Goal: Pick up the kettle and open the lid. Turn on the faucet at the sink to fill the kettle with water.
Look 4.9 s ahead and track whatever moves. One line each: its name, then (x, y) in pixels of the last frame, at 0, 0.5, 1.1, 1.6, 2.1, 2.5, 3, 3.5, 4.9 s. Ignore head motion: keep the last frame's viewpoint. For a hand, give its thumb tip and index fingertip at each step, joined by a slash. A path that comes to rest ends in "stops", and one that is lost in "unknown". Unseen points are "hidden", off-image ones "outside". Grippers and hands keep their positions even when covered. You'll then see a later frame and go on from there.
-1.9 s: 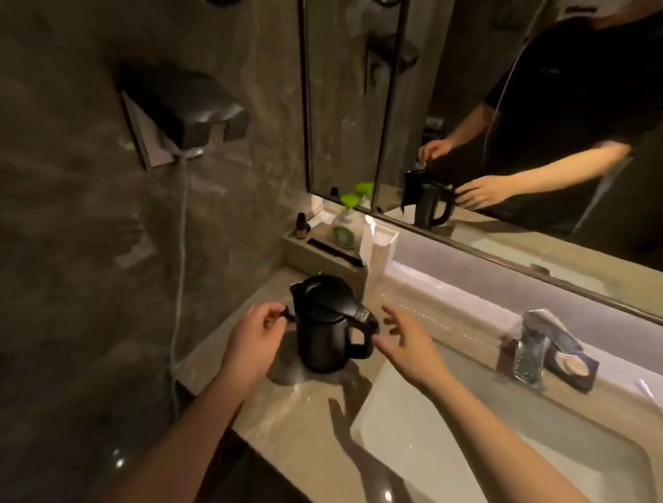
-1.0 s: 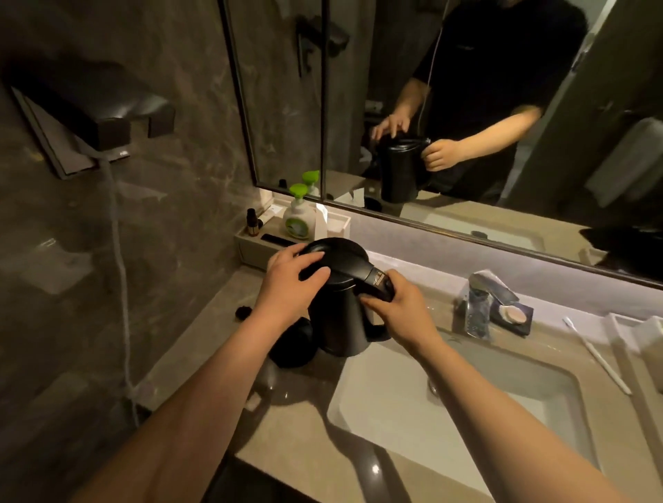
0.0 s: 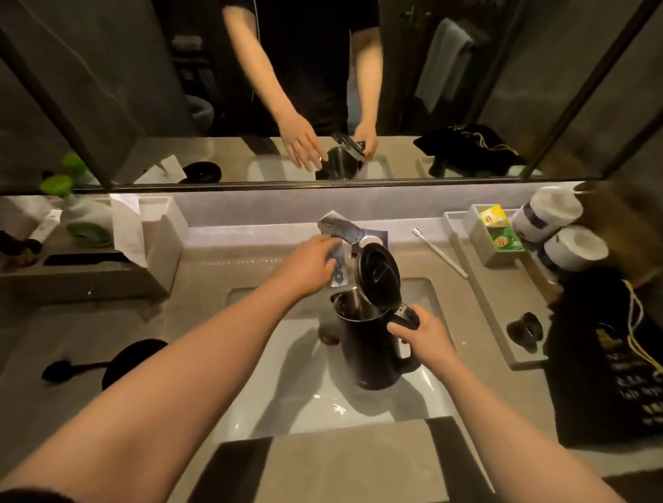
black electric kettle: (369, 334) (355, 322) (350, 319) stops
left hand: (332, 260)/(338, 239) (348, 246)/(350, 231) (344, 235)/(347, 228) (333, 248)/(345, 226) (334, 255)/(344, 227) (330, 259)/(341, 223) stops
right hand: (388, 325)/(395, 319) (376, 315)/(381, 304) (371, 310)/(376, 301) stops

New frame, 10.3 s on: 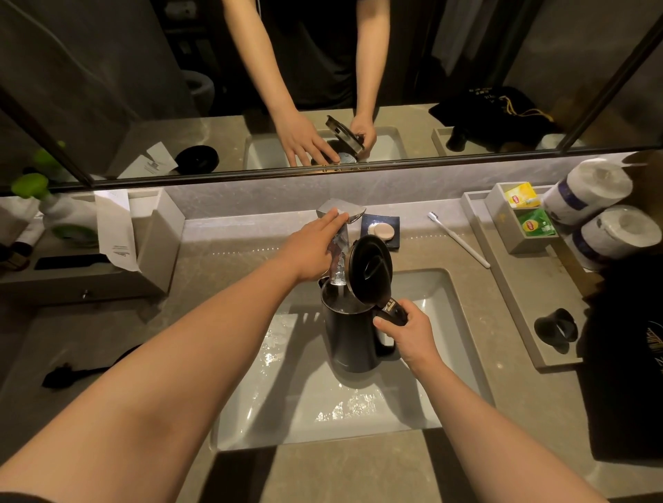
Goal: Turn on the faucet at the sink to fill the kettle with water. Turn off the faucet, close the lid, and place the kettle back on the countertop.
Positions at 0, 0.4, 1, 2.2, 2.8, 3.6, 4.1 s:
black electric kettle: (354, 322) (355, 321) (354, 322) (392, 341) (439, 342) (170, 366) (63, 383)
left hand: (330, 249)/(344, 210) (328, 248)/(344, 210) (322, 245)/(348, 211) (374, 282)/(381, 256) (406, 299)/(412, 268) (91, 353)/(104, 330) outside
right hand: (374, 318)/(383, 310) (374, 318)/(383, 308) (374, 318)/(384, 309) (411, 345)/(420, 337) (473, 342)/(488, 332) (228, 349)/(218, 325) (129, 354)/(126, 337)

